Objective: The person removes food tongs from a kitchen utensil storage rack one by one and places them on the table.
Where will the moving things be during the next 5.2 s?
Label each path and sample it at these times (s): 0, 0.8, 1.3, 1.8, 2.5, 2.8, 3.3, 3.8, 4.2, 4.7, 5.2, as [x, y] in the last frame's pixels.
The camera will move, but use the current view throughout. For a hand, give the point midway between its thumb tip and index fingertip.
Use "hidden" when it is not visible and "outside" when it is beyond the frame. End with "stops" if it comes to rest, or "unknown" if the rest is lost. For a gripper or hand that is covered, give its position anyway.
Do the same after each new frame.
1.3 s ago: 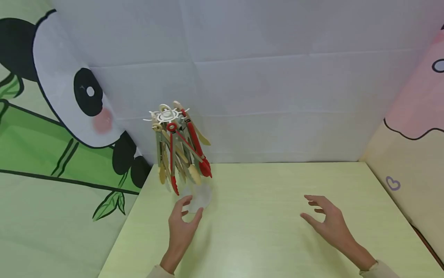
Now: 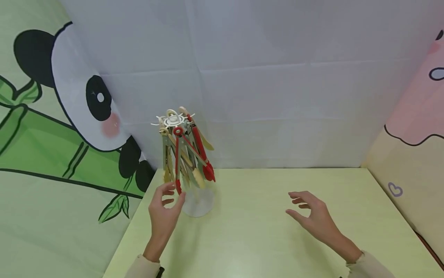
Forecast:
left hand: [174, 188] [162, 173] [156, 161] [153, 149] [150, 130] [151, 123] [157, 112] [167, 109] [172, 108] [174, 110] [172, 112]
right hand: [280, 202] [267, 202] [258, 199] [253, 195] [239, 188] [234, 182] [227, 175] [225, 167] [222, 165] [219, 163] [217, 162]

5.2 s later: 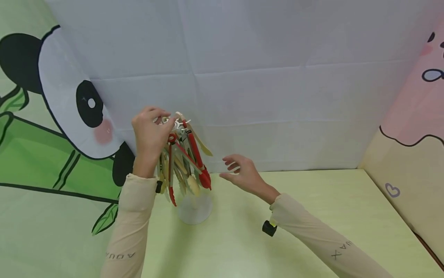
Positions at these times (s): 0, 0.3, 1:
right hand: [215, 167] [213, 165] [211, 158]

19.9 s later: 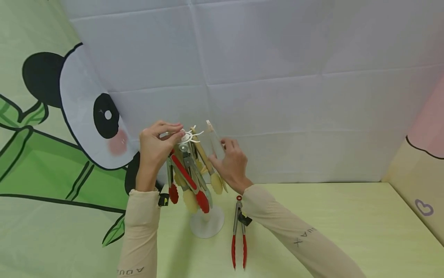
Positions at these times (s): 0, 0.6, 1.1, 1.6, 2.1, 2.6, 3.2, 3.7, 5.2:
long cream plastic tongs: [220, 154] [234, 162] [243, 171] [251, 179] [257, 189] [261, 195] [263, 204] [262, 213] [260, 229]
right hand: [211, 148] [223, 154] [232, 161] [240, 167] [245, 174] [249, 180] [250, 188] [249, 193] [249, 211]

